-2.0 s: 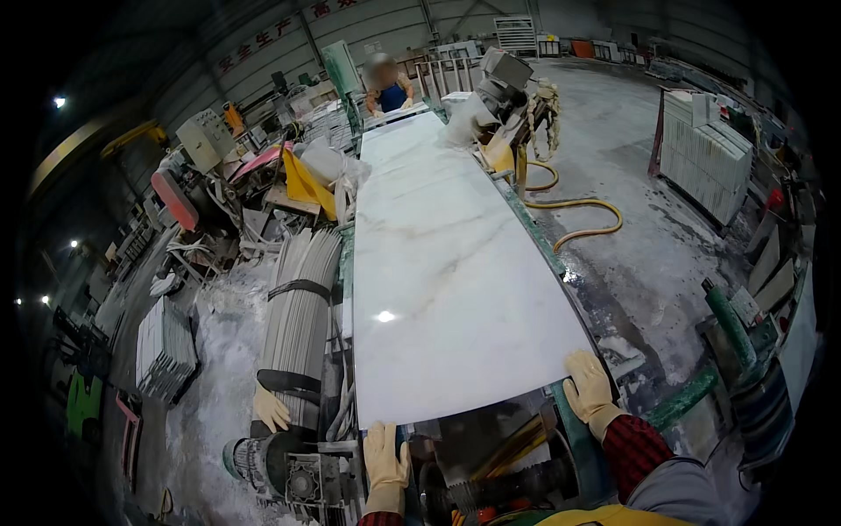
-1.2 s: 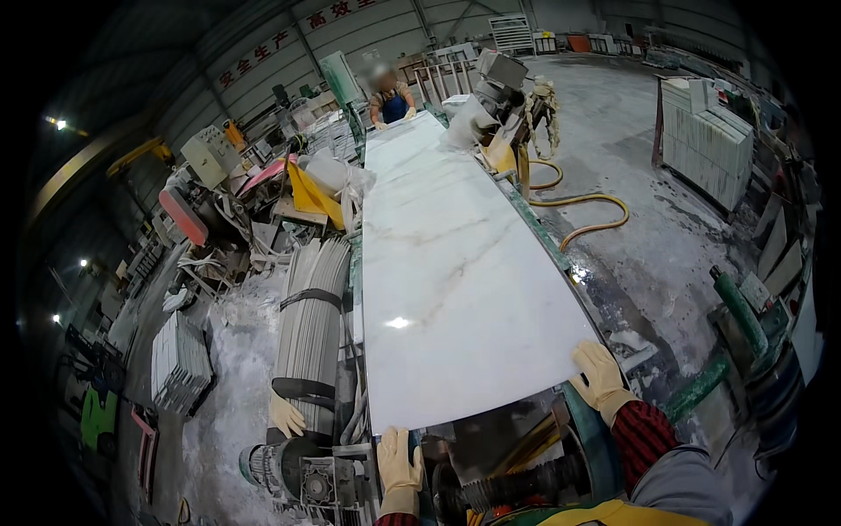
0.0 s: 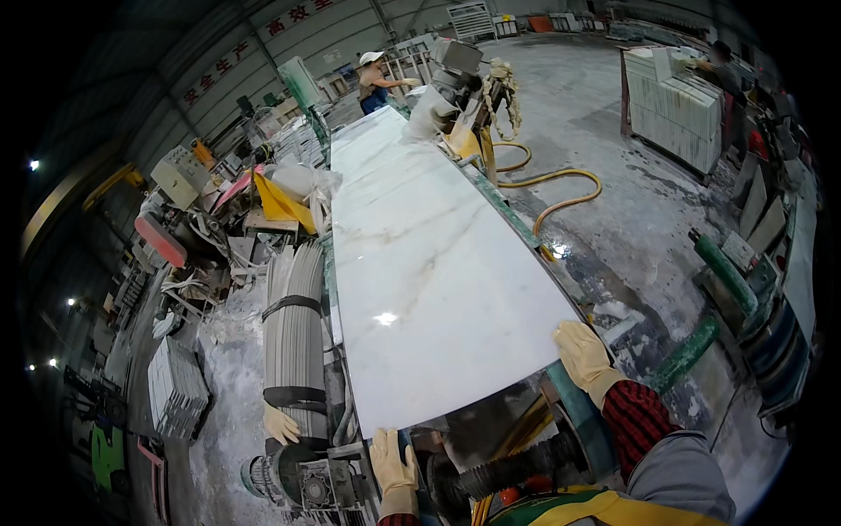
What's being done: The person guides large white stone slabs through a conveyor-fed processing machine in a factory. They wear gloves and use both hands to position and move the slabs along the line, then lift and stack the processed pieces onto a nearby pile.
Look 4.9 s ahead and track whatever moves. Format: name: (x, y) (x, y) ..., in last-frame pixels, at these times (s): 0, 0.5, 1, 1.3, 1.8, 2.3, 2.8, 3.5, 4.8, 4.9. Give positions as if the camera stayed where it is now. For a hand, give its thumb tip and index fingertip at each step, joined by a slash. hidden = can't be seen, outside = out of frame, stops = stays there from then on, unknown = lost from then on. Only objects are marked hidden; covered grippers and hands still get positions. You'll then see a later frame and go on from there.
white marble slab: (460, 354) (460, 355) (460, 358) (461, 359) (460, 362) (461, 365) (462, 367) (462, 371) (465, 377) (465, 377)
left hand: (408, 449)/(393, 432) (407, 451)/(392, 435) (408, 453)/(393, 437) (410, 453)/(394, 437) (410, 455)/(394, 440) (412, 457)/(395, 441) (413, 460)/(396, 443) (414, 461)/(397, 446) stops
right hand: (563, 352)/(559, 337) (564, 353)/(558, 338) (565, 355)/(560, 340) (566, 357)/(562, 340) (567, 357)/(562, 343) (569, 359)/(565, 346) (571, 362)/(565, 348) (572, 366)/(567, 350) (576, 372)/(571, 354) (576, 372)/(571, 354)

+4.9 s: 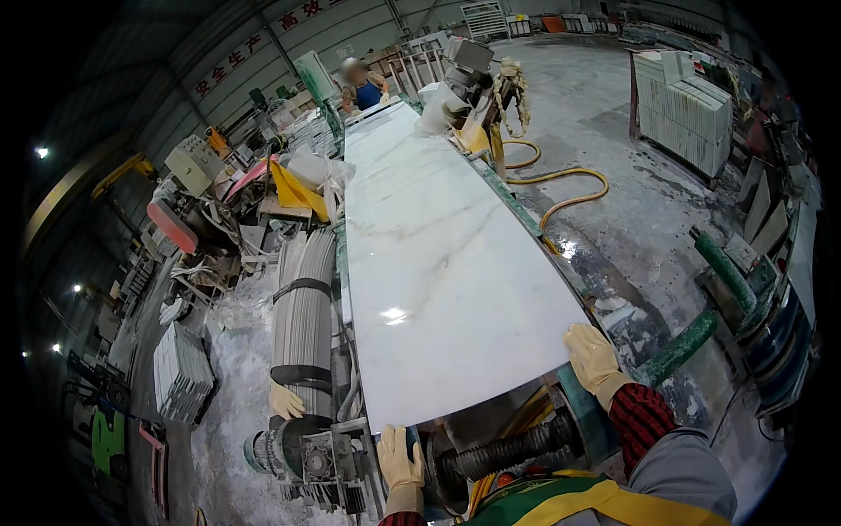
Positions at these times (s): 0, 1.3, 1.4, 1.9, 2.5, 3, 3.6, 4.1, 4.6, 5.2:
left hand: (417, 446)/(401, 429) (419, 452)/(404, 436) (420, 453)/(404, 436) (421, 455)/(406, 440) (424, 458)/(408, 443) (426, 457)/(409, 443) (427, 461)/(411, 446) stops
right hand: (574, 355)/(569, 337) (577, 359)/(572, 343) (576, 360)/(572, 344) (579, 362)/(573, 346) (583, 363)/(577, 346) (592, 363)/(587, 344) (592, 367)/(587, 347) (596, 366)/(591, 348) (588, 364)/(585, 348) (589, 365)/(585, 348)

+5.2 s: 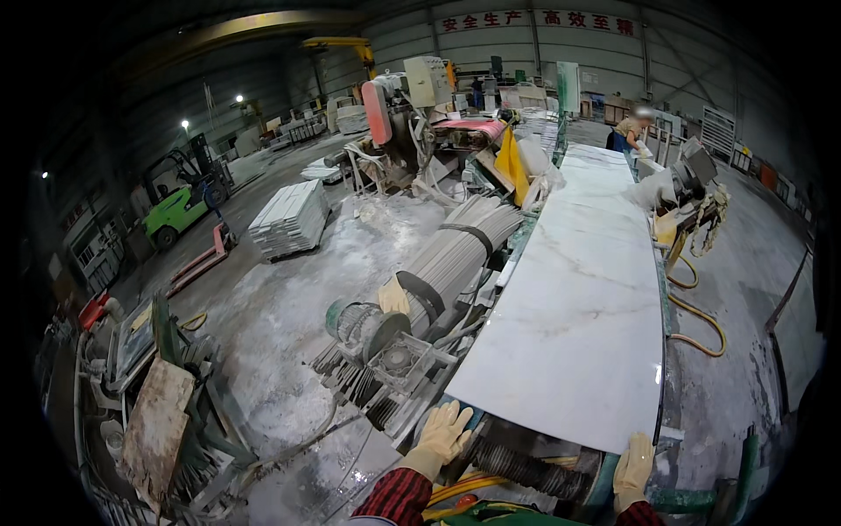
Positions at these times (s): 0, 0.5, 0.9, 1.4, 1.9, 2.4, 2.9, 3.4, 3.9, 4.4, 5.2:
white marble slab: (562, 373) (561, 372) (566, 378) (558, 378) (557, 381) (557, 383) (557, 386) (554, 388) (555, 392) (552, 394) (551, 399)
left hand: (468, 432)/(467, 410) (467, 435)/(465, 412) (465, 438)/(464, 413) (465, 438)/(464, 415) (463, 441)/(462, 417) (462, 443)/(460, 419) (462, 447)/(460, 422) (461, 449)/(458, 425) (459, 451)/(458, 426) (457, 454)/(455, 429) (453, 458)/(452, 432)
right hand: (626, 452)/(634, 438) (626, 455)/(633, 439) (626, 456)/(632, 442) (626, 458)/(633, 444) (624, 461)/(632, 447) (623, 464)/(632, 449) (623, 467)/(631, 451) (623, 469)/(631, 454) (622, 472)/(630, 457) stops

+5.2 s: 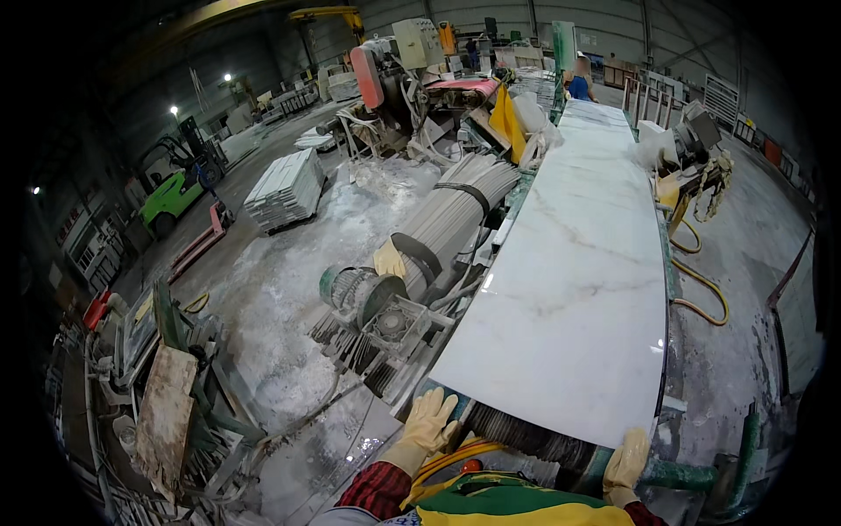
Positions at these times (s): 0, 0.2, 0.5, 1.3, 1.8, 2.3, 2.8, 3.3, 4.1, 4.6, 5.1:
white marble slab: (555, 363) (555, 365) (555, 366) (553, 373) (551, 372) (558, 380) (537, 418) (534, 427) (562, 460) outside outside
left hand: (456, 423)/(454, 397) (456, 424)/(455, 398) (455, 425)/(454, 399) (453, 427)/(450, 403) (448, 428)/(447, 407) (438, 419)/(445, 404) (468, 427)/(481, 408) (512, 387)/(523, 363) (552, 420)/(537, 399) (661, 485)/(648, 484) (677, 522)/outside
right hand: (623, 448)/(630, 434) (623, 449)/(632, 434) (622, 451)/(631, 435) (553, 447)/(544, 444) (566, 421)/(553, 421) (577, 415)/(574, 414) (557, 463)/(551, 457) (539, 478)/(538, 470) (559, 499)/(563, 489) unknown

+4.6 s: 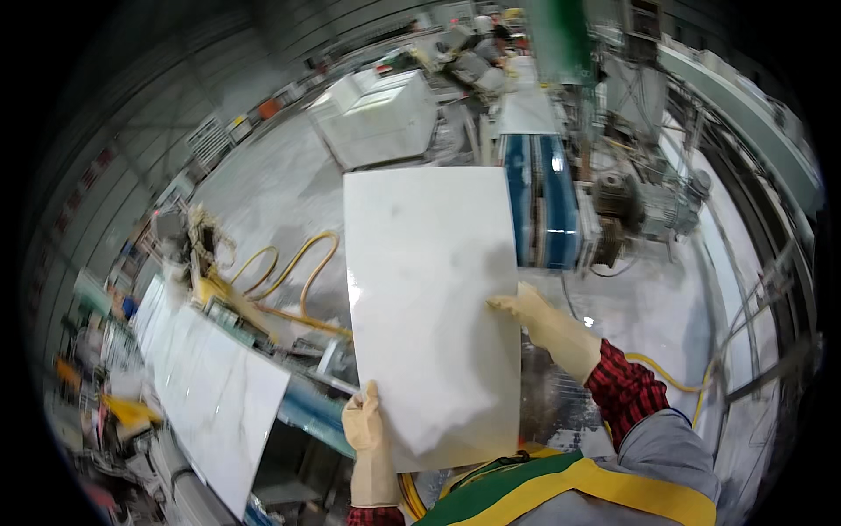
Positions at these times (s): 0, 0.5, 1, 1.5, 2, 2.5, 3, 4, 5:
white marble slab: (434, 316) (519, 289) (522, 234) (530, 213) (534, 190) (534, 181) (535, 166) (535, 164) hidden
left hand: (371, 385)/(377, 393) (458, 320)/(465, 330) (479, 264)/(480, 276) (497, 252)/(504, 259) (503, 245)/(505, 253) (499, 247)/(509, 263) (504, 223)/(512, 237) (513, 222)/(517, 241) (468, 431)/(490, 437)
right hand: (489, 301)/(487, 295) (575, 294)/(560, 271) (567, 237)/(564, 230) (582, 288)/(577, 293) (584, 257)/(585, 259) (569, 256)/(557, 273) (570, 229)/(559, 240) (553, 218)/(542, 233) (454, 372)/(470, 385)

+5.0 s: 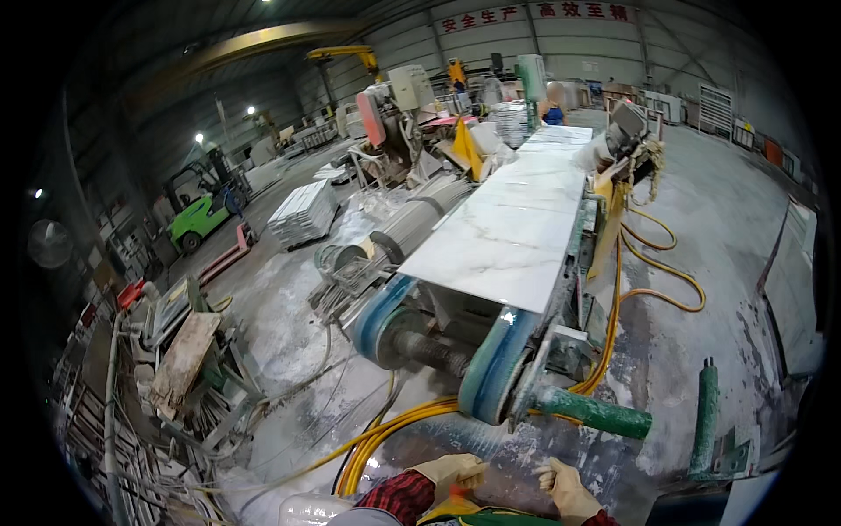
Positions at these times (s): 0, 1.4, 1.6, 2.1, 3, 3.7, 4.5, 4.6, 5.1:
left hand: (491, 465)/(478, 484) (357, 362)/(360, 364) (376, 335)/(378, 329) (414, 302)/(416, 287) (421, 300)/(423, 285) (418, 302)/(421, 287) stops
right hand: (555, 457)/(539, 472) (519, 338)/(532, 319) (521, 336)/(532, 316) (542, 333)/(554, 322) (550, 343)/(559, 331) (543, 341)/(552, 328) stops

